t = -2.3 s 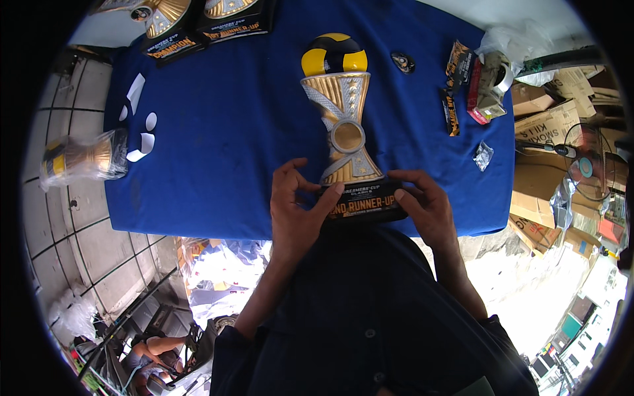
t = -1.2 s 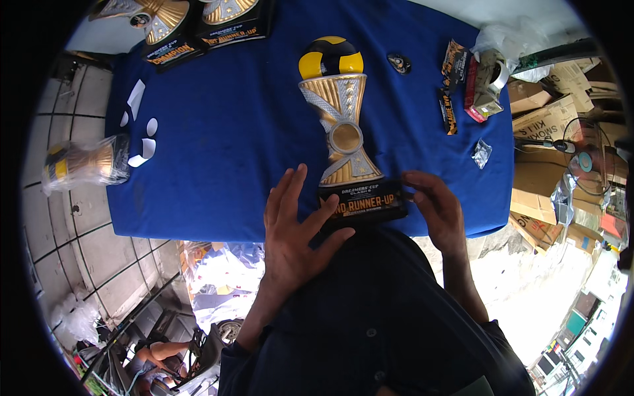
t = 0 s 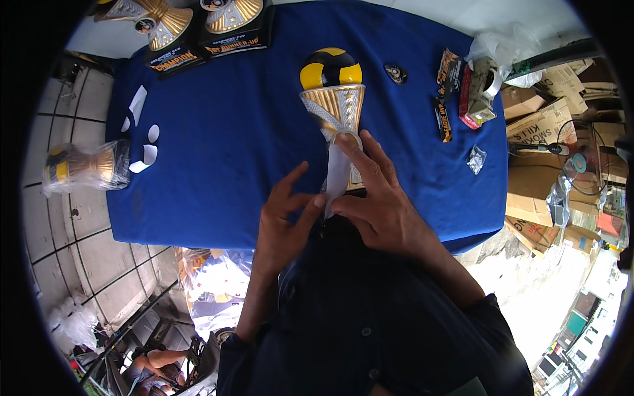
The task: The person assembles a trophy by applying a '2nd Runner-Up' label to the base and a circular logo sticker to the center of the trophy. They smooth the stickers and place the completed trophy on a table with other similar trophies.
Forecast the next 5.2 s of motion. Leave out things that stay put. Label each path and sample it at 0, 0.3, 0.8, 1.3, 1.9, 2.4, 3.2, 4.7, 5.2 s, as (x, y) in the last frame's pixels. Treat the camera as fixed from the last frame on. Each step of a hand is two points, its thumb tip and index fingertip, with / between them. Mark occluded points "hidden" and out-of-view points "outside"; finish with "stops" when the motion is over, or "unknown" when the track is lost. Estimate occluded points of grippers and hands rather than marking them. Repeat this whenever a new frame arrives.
black 2nd Runner-Up label: (345, 208) (338, 210) (364, 205) (363, 206) (363, 207) (364, 204) (379, 204) (361, 205) (364, 206)
white backing paper strip: (337, 176) (358, 210) (458, 157) (349, 231) (173, 112) stops
left hand: (319, 199)/(323, 196) (317, 195)/(324, 192) (329, 206)/(325, 182) (331, 221)/(327, 189) (301, 229)/(272, 176) (360, 262)/(332, 194) (405, 259)/(367, 184) (332, 243)/(335, 191) (334, 239)/(341, 216)
right hand: (344, 210)/(341, 206) (373, 212)/(377, 211) (473, 178)/(485, 171) (353, 247)/(349, 243) (382, 242)/(416, 165) (378, 232)/(406, 162) (375, 229)/(407, 158) (384, 229)/(388, 168) (384, 232)/(389, 170)

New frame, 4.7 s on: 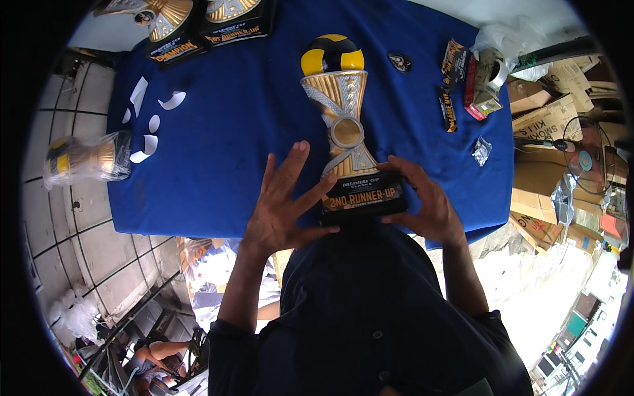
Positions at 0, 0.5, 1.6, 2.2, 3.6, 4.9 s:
black 2nd Runner-Up label: (363, 194) (366, 195) (364, 189) (353, 188) (351, 186) (353, 191)
left hand: (332, 233)/(335, 179) (335, 229)/(342, 205) (337, 228)/(339, 199) (331, 221)/(340, 187) (335, 221)/(327, 202) (331, 196)/(303, 165)

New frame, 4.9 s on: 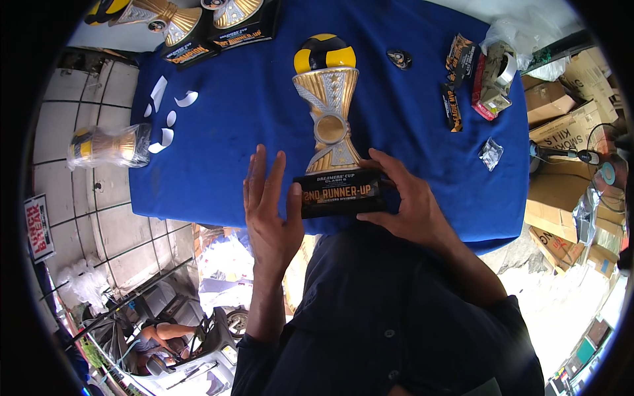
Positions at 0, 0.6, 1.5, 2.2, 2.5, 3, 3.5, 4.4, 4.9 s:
black 2nd Runner-Up label: (338, 188) (340, 185) (344, 186) (361, 186) (339, 186) stops
left hand: (313, 191)/(287, 160) (324, 214)/(326, 183) (341, 218)/(338, 176) (371, 228)/(350, 166) (330, 215)/(314, 175) (317, 212)/(321, 188) (325, 216)/(316, 182) (347, 225)/(299, 181) (320, 173)/(296, 176)

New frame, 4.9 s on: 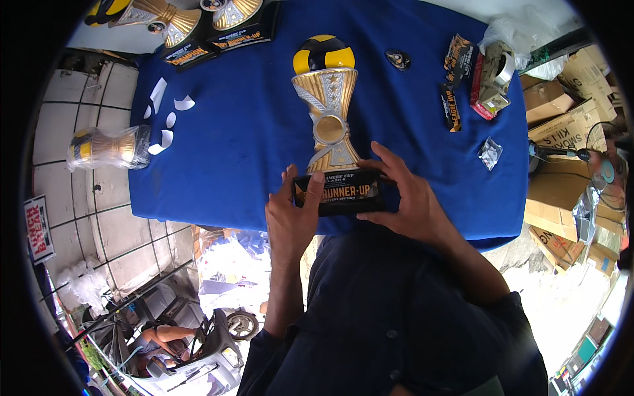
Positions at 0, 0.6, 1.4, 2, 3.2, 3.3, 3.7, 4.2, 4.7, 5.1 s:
black 2nd Runner-Up label: (338, 189) (342, 192) (334, 187) (337, 188) (346, 186) (358, 186) (341, 187) (361, 185) stops
left hand: (320, 173)/(296, 176) (353, 227)/(322, 177) (337, 214)/(350, 190) (333, 217)/(340, 197) (335, 208)/(339, 177) (343, 211)/(350, 178) (343, 210)/(344, 174) (344, 211)/(355, 182) (347, 213)/(357, 182) (343, 210)/(353, 175)

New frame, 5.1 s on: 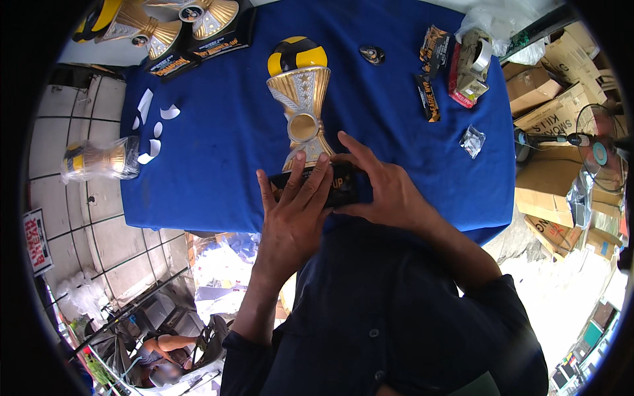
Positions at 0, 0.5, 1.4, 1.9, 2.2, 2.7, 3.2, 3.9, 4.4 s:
black 2nd Runner-Up label: (336, 181) (314, 186) (325, 183) (320, 182) (318, 182) (316, 183) (334, 180) (315, 183) (316, 185)
left hand: (321, 207)/(328, 172) (312, 208)/(290, 160) (330, 213)/(314, 166) (336, 205)/(344, 169) (323, 207)/(299, 161) (321, 209)/(300, 164) (333, 214)/(322, 174) (333, 214)/(290, 161) (326, 209)/(274, 171)
right hand: (339, 211)/(345, 129) (330, 207)/(354, 138) (355, 200)/(352, 147) (352, 210)/(346, 150) (319, 178)/(323, 103) (338, 188)/(322, 120) (366, 215)/(358, 149) (345, 202)/(348, 150) (357, 178)/(347, 155)

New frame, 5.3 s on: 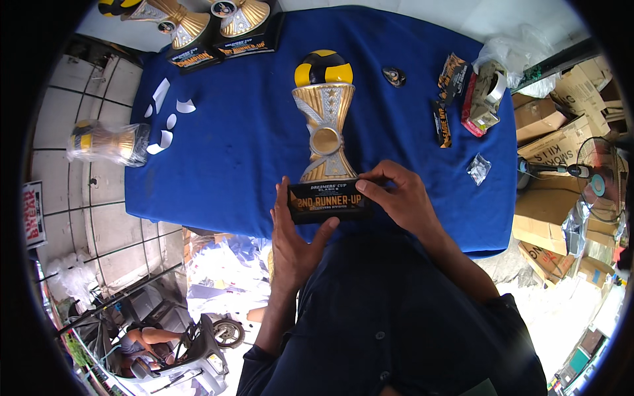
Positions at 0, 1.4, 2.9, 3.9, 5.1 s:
round black logo sticker: (393, 76) (393, 76) (327, 144) (321, 141) (352, 199)
left hand: (335, 220)/(283, 180) (290, 189)/(280, 180) (306, 161)/(303, 144) (313, 148)/(308, 143) (338, 208)/(342, 194)
right hand: (359, 182)/(364, 184) (398, 118)/(400, 111) (331, 146)/(342, 129) (339, 149)/(344, 140) (358, 200)/(366, 198)

